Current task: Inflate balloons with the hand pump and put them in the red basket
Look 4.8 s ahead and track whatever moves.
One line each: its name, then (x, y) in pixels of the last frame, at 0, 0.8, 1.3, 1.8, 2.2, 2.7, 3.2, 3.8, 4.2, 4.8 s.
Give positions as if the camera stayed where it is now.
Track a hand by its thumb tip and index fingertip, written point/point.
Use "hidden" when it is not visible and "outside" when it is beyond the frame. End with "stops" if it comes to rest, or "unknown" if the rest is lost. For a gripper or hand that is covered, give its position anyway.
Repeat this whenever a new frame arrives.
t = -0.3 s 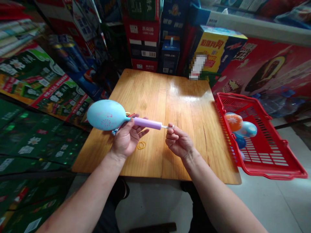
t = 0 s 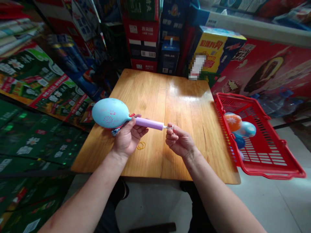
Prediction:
light blue balloon with pink print: (110, 113) (94, 111) (96, 110) (109, 111) (112, 114) (104, 112) (96, 110) (93, 110) (107, 111) (107, 110)
purple hand pump: (149, 124) (139, 119) (138, 119) (147, 124) (149, 125) (144, 123) (140, 120) (137, 120) (147, 124) (147, 124)
left hand: (134, 117)/(138, 115) (126, 115)/(130, 112) (125, 113)/(129, 113) (133, 116)/(137, 116) (136, 119)/(140, 117) (131, 116)/(135, 114) (127, 115)/(132, 113) (124, 114)/(129, 112) (132, 117)/(136, 116) (132, 117)/(137, 116)

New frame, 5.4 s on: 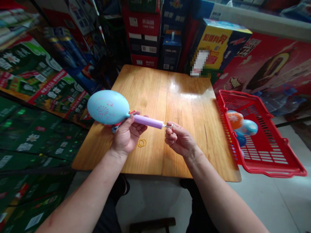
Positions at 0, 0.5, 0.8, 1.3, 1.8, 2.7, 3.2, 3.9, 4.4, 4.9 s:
light blue balloon with pink print: (108, 107) (109, 111) (95, 108) (100, 106) (110, 108) (101, 106) (94, 106) (98, 108) (92, 105) (107, 105)
purple hand pump: (148, 122) (149, 121) (139, 116) (144, 118) (149, 122) (145, 119) (138, 116) (144, 118) (139, 116) (147, 120)
left hand: (133, 114)/(137, 113) (138, 117)/(141, 115) (128, 112)/(132, 110) (129, 112)/(133, 111) (135, 115)/(139, 114) (131, 113)/(135, 112) (127, 111)/(130, 110) (131, 113)/(134, 111) (127, 111)/(130, 110) (132, 113)/(136, 113)
right hand: (171, 124)/(170, 123) (169, 125)/(168, 124) (175, 122)/(175, 121) (175, 123)/(174, 121) (170, 124)/(169, 123) (174, 123)/(173, 122) (175, 122)/(175, 121) (174, 123)/(173, 122) (176, 122)/(176, 121) (172, 123)/(172, 122)

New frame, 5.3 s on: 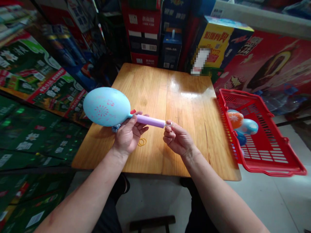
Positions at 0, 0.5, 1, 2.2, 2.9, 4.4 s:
light blue balloon with pink print: (107, 107) (108, 107) (91, 108) (91, 106) (104, 108) (93, 103)
purple hand pump: (150, 121) (151, 122) (141, 117) (139, 115) (149, 122) (145, 125)
left hand: (137, 116)/(141, 114) (136, 115)/(139, 113) (127, 111)/(130, 109) (128, 111)/(131, 109) (134, 114)/(137, 113) (128, 114)/(132, 113)
right hand: (169, 124)/(168, 123) (171, 124)/(170, 123) (175, 121)/(175, 120) (176, 121)/(176, 120) (172, 124)/(171, 123) (159, 126)/(159, 131)

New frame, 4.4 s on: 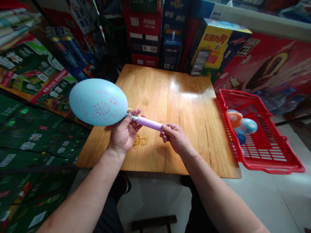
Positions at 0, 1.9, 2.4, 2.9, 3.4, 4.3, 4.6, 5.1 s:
light blue balloon with pink print: (99, 102) (56, 184) outside hidden hidden hidden hidden outside
left hand: (132, 113)/(135, 112) (112, 191)/(119, 186) outside unknown

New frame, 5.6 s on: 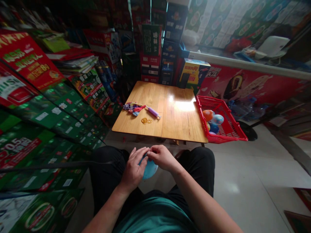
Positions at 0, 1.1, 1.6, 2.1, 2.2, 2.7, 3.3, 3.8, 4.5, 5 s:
light blue balloon with pink print: (150, 168) (138, 157) (138, 154) (147, 145) (150, 147) (158, 155) (155, 156) (153, 151) (151, 153) (149, 156)
yellow rubber band: hidden (143, 119) (144, 116) (148, 123) (149, 126) (157, 134) (154, 133) (150, 134) (152, 139) (151, 139)
left hand: (148, 158)/(151, 149) (138, 143)/(140, 144) (136, 140)/(139, 142) (143, 128)/(143, 130) (145, 129)/(145, 130) (156, 134)/(155, 135) (156, 136)/(153, 133) (150, 132)/(148, 133) (151, 139)/(151, 139) (151, 138)/(152, 139)
right hand: (147, 154)/(150, 159) (144, 119)/(145, 119) (145, 115)/(145, 117) (148, 122)/(150, 125) (149, 124)/(152, 128) (158, 129)/(159, 132) (155, 130)/(156, 130) (152, 133)/(153, 133) (153, 138)/(156, 137) (152, 137)/(154, 138)

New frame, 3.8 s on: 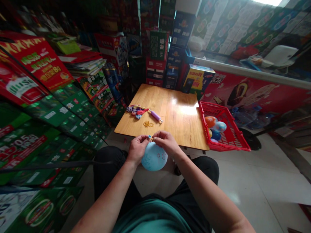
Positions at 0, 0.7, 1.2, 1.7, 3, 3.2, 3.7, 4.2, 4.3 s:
light blue balloon with pink print: (154, 157) (151, 159) (149, 161) (150, 164) (151, 166) (152, 166) (152, 164) (159, 159) (160, 157)
yellow rubber band: (151, 139) (153, 144) (152, 145) hidden (156, 148) (156, 148) (156, 143) hidden hidden
left hand: (152, 138)/(150, 138) (153, 145)/(152, 144) (152, 143)/(153, 144) (155, 143)/(154, 142) (156, 145)/(156, 142) (158, 145)/(155, 142) (155, 145)/(158, 143) (160, 138)/(158, 137) (163, 136)/(162, 135)
right hand: (153, 139)/(154, 139) (154, 143)/(157, 142) (153, 143)/(155, 143) (148, 142)/(149, 145) (155, 145)/(156, 146) (155, 145)/(157, 146) (156, 141)/(157, 145) (160, 140)/(160, 142) (161, 139)/(161, 139)

